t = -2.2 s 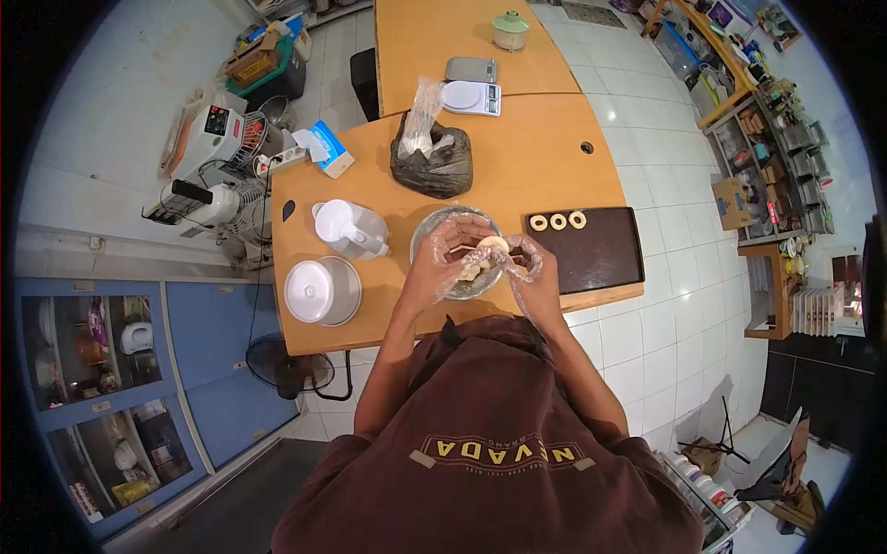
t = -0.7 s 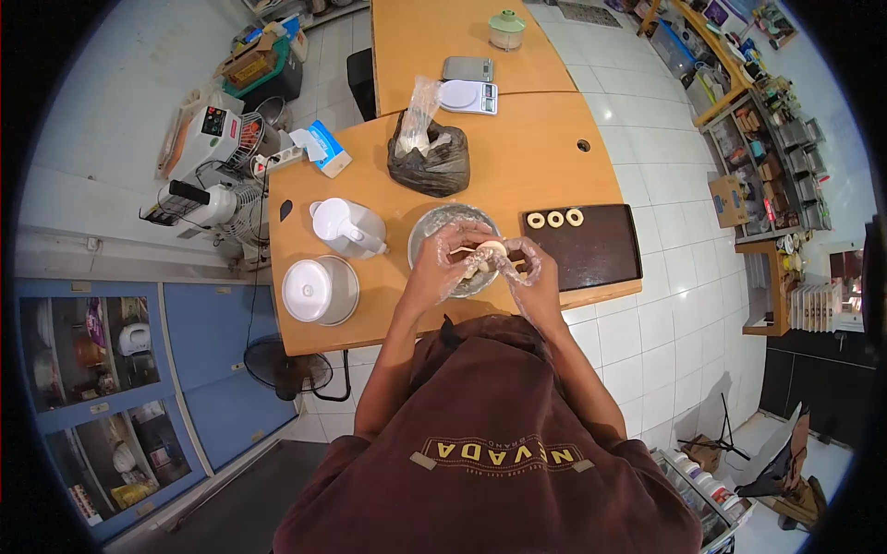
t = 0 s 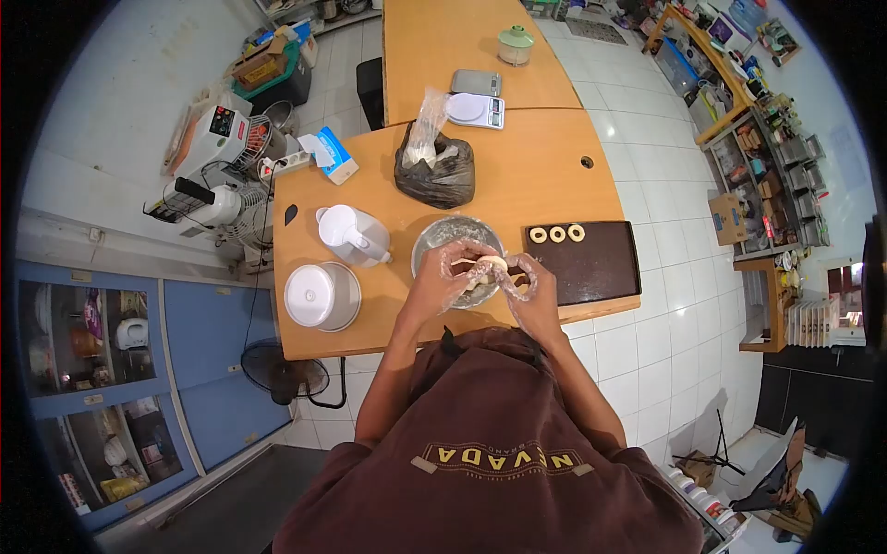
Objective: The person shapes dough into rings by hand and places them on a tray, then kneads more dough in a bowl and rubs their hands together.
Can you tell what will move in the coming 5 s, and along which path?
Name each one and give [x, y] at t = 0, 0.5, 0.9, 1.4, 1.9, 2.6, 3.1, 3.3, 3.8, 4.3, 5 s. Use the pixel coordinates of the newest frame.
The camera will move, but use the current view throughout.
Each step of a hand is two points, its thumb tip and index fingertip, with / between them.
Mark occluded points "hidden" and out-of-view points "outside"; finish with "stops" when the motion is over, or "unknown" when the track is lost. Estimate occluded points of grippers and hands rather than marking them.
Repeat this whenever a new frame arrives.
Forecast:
left hand: [488, 268]/[491, 254] [484, 262]/[486, 249] [485, 259]/[486, 243] [485, 253]/[485, 242] [484, 259]/[485, 243] [492, 263]/[490, 243] [489, 259]/[487, 240] [493, 268]/[494, 245] [498, 268]/[497, 244] [494, 261]/[495, 241] [493, 254]/[490, 233]
right hand: [497, 275]/[502, 264] [497, 274]/[502, 264] [498, 263]/[503, 254] [495, 266]/[500, 260] [495, 273]/[499, 258] [499, 264]/[505, 257] [498, 267]/[503, 259] [501, 262]/[507, 255] [504, 262]/[508, 254] [503, 257]/[507, 250] [502, 268]/[507, 257]

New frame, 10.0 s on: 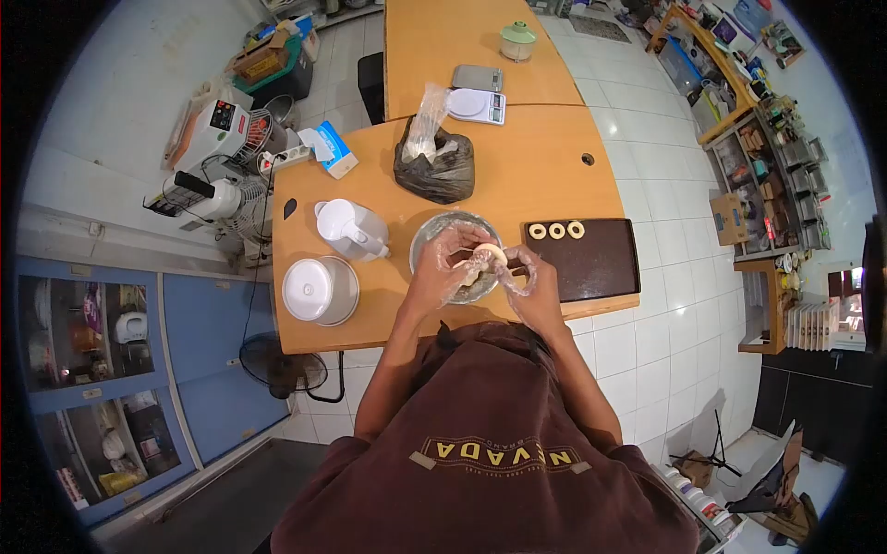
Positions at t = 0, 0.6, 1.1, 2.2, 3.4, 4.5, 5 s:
pale dough ring: [489, 256] [491, 264] [495, 258] [554, 231] [590, 264] [540, 246] [573, 251]
left hand: [487, 256]/[485, 238] [489, 263]/[488, 242] [490, 260]/[488, 238] [552, 237]/[544, 214] [590, 267]/[584, 254] [535, 253]/[535, 235] [570, 254]/[569, 239]
right hand: [497, 268]/[500, 259] [494, 272]/[499, 261] [499, 266]/[503, 258] [555, 238]/[557, 227] [594, 273]/[595, 262] [549, 249]/[550, 241] [580, 257]/[582, 247]

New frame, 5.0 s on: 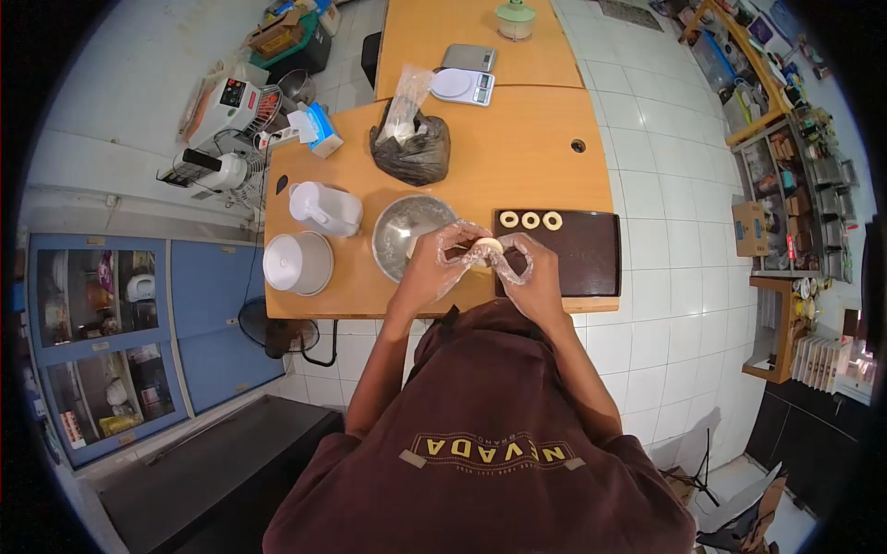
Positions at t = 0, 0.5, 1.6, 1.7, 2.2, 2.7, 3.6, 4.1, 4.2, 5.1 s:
pale dough ring: [486, 249] [551, 261] [572, 248] [567, 248] [571, 251] [571, 256] [555, 255] [550, 256] [554, 257] [558, 264]
left hand: [482, 252]/[486, 236] [547, 268]/[549, 248] [569, 256]/[569, 233] [569, 250]/[570, 229] [567, 253]/[568, 233] [566, 255]/[567, 237] [554, 257]/[551, 243] [550, 258]/[548, 247] [550, 259]/[548, 246] [557, 269]/[559, 253]
right hand: [493, 257]/[498, 246] [558, 266]/[561, 258] [576, 257]/[580, 250] [570, 260]/[574, 251] [577, 256]/[582, 248] [575, 261]/[582, 251] [563, 261]/[567, 251] [558, 268]/[560, 253] [562, 266]/[565, 249] [564, 270]/[567, 258]

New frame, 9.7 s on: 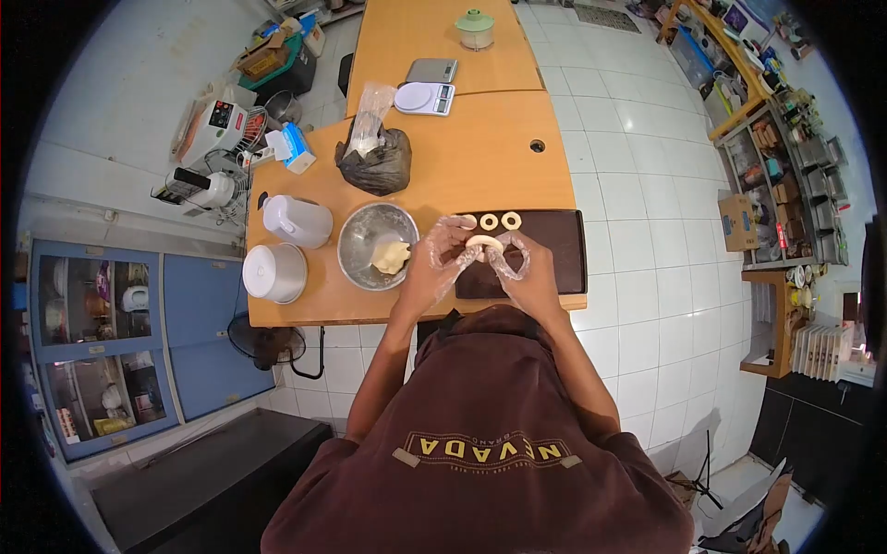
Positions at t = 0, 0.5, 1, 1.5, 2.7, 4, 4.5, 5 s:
pale dough ring: [484, 248] [487, 252] [476, 256] [447, 259] [548, 243] [536, 215] stops
left hand: [477, 250]/[475, 228] [480, 253]/[481, 236] [473, 259]/[475, 243] [442, 254]/[442, 236] [543, 245]/[540, 230] [534, 243]/[532, 227] [536, 244]/[532, 222] [533, 245]/[529, 221]
right hand: [490, 254]/[495, 246] [491, 258]/[496, 254] [480, 264]/[484, 261] [453, 270]/[455, 272] [549, 245]/[551, 244] [544, 233]/[545, 215] stops

